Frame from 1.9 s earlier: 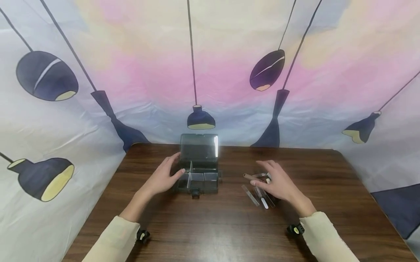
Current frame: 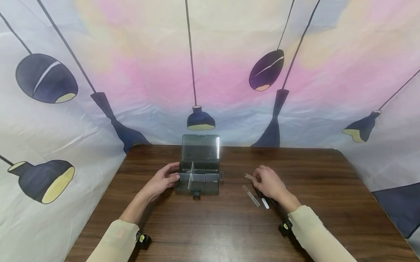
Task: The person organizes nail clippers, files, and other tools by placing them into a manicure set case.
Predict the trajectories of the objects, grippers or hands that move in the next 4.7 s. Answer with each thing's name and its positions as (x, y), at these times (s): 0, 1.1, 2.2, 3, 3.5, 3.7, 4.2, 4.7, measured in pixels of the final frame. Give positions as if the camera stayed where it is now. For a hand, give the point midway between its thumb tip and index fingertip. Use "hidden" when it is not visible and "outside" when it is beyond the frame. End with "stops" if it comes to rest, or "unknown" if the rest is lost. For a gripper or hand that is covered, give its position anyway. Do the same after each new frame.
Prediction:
large bronze-toned nail clipper: (251, 178) (230, 165) (205, 166) (203, 168) hidden hidden hidden hidden
right hand: (248, 181) (228, 168) (201, 168) (200, 169) (207, 166) (213, 167) (229, 168) (241, 168)

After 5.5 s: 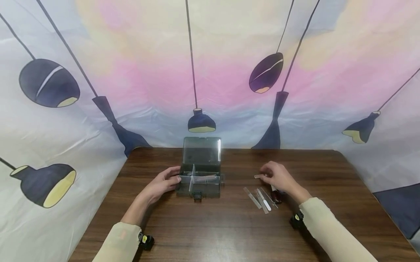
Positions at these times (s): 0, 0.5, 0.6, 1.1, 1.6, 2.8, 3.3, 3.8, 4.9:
small silver nail clipper: (260, 176) (260, 176) (260, 176) (260, 176) (260, 176) (259, 173) (248, 171) (230, 167) (209, 167)
right hand: (255, 174) (256, 177) (255, 177) (255, 178) (256, 178) (256, 174) (244, 173) (226, 169) (203, 168)

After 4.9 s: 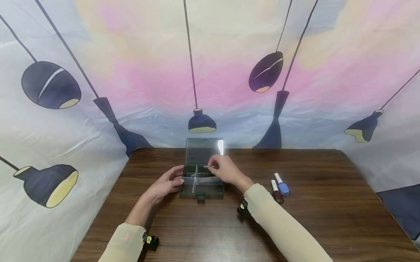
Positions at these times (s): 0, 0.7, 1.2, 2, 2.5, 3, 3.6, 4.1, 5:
right hand: (204, 168) (202, 167) (210, 165) (241, 173) (257, 174) (273, 177) (279, 183) stops

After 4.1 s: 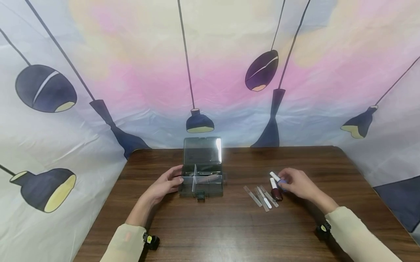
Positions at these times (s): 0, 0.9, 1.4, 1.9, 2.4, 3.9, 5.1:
blue nail polish bottle with white cap: (279, 180) (279, 176) (264, 170) (245, 166) (227, 163) (190, 170) (187, 185)
right hand: (275, 181) (275, 179) (258, 173) (240, 170) (222, 167) (182, 173) (178, 178)

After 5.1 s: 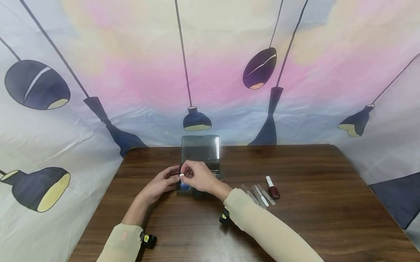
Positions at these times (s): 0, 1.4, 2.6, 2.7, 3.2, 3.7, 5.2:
dark red nail polish bottle with white cap: (272, 188) (272, 188) (272, 188) (272, 189) (271, 187) (271, 185) (266, 177)
right hand: (175, 176) (225, 174) (266, 179) (267, 180) (265, 184) (265, 187) (258, 174)

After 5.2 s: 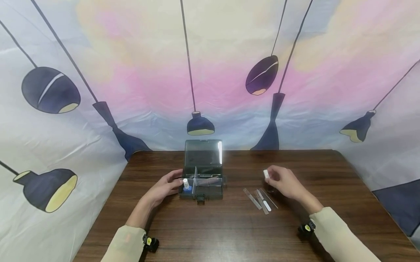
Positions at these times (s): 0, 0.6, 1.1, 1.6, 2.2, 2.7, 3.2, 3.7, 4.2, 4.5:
dark red nail polish bottle with white cap: (268, 181) (245, 172) (226, 172) (208, 172) (199, 169) (191, 171) (188, 174) (188, 178) stops
right hand: (261, 178) (238, 169) (219, 170) (202, 170) (192, 167) (184, 168) (180, 174) (180, 179) (182, 178) (191, 178)

